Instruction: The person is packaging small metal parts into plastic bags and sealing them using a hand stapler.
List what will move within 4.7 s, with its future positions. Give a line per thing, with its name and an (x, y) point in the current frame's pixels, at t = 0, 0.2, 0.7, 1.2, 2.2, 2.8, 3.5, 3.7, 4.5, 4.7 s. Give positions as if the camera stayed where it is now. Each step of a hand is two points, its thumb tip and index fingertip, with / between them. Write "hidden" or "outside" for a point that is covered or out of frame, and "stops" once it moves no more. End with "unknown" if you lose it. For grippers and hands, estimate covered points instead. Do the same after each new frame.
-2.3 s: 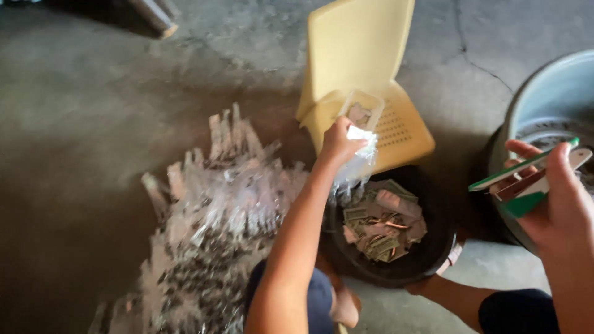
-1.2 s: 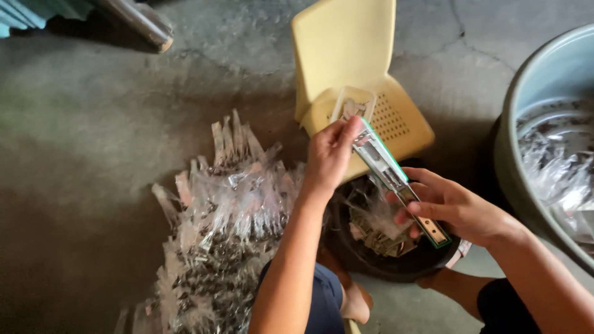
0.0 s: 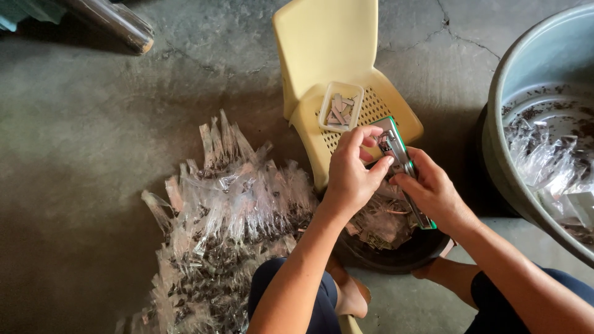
green and white hand stapler: (405, 172) (405, 175) (397, 164) (508, 164) (466, 143) (499, 150) (482, 147) (499, 141) (486, 138) (482, 139)
clear plastic packets with header card: (382, 218) (382, 218) (382, 218) (393, 193) (410, 155) (429, 187) (414, 141) (423, 159) (427, 175) (426, 178)
left hand: (392, 161)/(382, 130) (392, 160)/(383, 136) (388, 144)/(374, 124) (474, 191)/(468, 153) (398, 159)/(397, 147) (415, 168)/(404, 147) (427, 166)/(420, 160) (422, 156)/(392, 136) (427, 166)/(417, 146) (420, 164)/(415, 151)
right hand: (399, 179)/(397, 152) (400, 179)/(395, 154) (397, 179)/(396, 161) (537, 149)/(511, 134) (443, 160)/(458, 137) (456, 157)/(470, 139) (443, 154)/(451, 140) (457, 156)/(464, 141) (443, 157)/(455, 136) (441, 155)/(453, 139)

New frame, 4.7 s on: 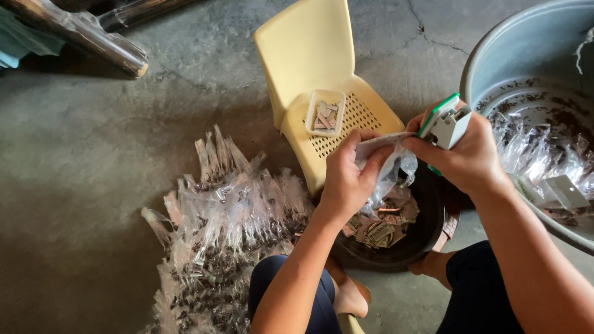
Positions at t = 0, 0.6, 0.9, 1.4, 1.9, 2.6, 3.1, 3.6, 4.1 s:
green and white hand stapler: (444, 128) (431, 120) (437, 116) (425, 118) (436, 141) (443, 152) (436, 149) (431, 129) (416, 138)
clear plastic packets with header card: (388, 162) (393, 170) (396, 171) (396, 181) (380, 152) (390, 159) (384, 163) (383, 147) (381, 163)
left hand: (389, 154)/(383, 142) (404, 162)/(390, 156) (396, 157)/(388, 154) (398, 160)/(389, 157) (375, 149)/(357, 144) (390, 152)/(374, 149) (385, 143)/(372, 143) (385, 136)/(375, 123) (374, 152)/(372, 136)
right hand: (411, 145)/(418, 130) (422, 90)/(423, 119) (433, 83)/(429, 112) (422, 87)/(424, 112) (414, 149)/(420, 136) (406, 163)/(422, 149) (410, 153)/(421, 144) (403, 145)/(421, 129) (405, 146)/(418, 128)

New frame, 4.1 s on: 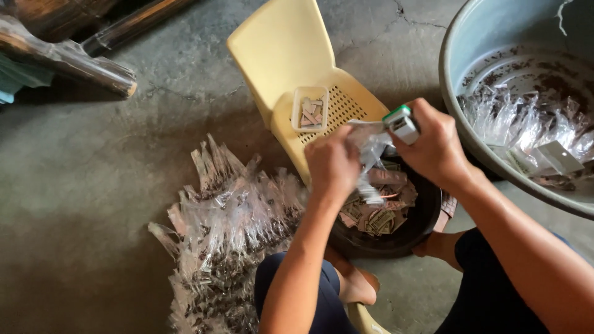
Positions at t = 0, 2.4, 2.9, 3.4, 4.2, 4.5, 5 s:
green and white hand stapler: (400, 125) (425, 120) (385, 174) (362, 205) (357, 165) (285, 168) (285, 166)
small clear bag of dark parts: hidden hidden hidden (223, 217) (210, 185) (205, 177) (241, 183)
green printed label card: hidden hidden hidden hidden (334, 173) (259, 169) (253, 161)
right hand: (389, 134)/(400, 116) (425, 127)/(429, 113) (371, 211)/(362, 200) (362, 213)/(363, 198) (346, 166)/(347, 157) (272, 175)/(275, 161) (259, 172)/(271, 157)

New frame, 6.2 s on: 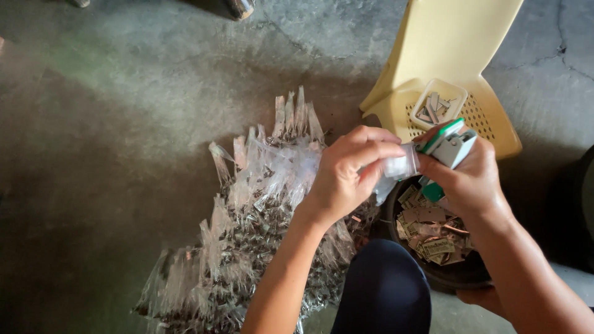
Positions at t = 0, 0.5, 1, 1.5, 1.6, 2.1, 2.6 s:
green and white hand stapler: (445, 153) (462, 125) (417, 138) (415, 153) (416, 153) (402, 149) (430, 137)
small clear bag of dark parts: (392, 174) (373, 186) (387, 194) (368, 151) (369, 150) (367, 168) (383, 156)
green printed label card: (407, 160) (375, 158) (383, 168) (378, 158) (380, 161) (360, 156) (375, 141)
small clear bag of dark parts: hidden hidden hidden hidden (258, 180) (310, 122) (364, 140)
left hand: (395, 166)/(403, 150) (373, 164)/(371, 152) (382, 175)/(378, 166) (280, 168)/(277, 167) (275, 185)/(270, 186) (300, 142)/(298, 150) (355, 172)/(346, 180)
right hand: (421, 161)/(426, 141) (461, 105)/(459, 97) (409, 124)/(409, 123) (397, 161)/(401, 150) (399, 160)/(403, 150) (383, 160)/(395, 144) (398, 147)/(416, 123)

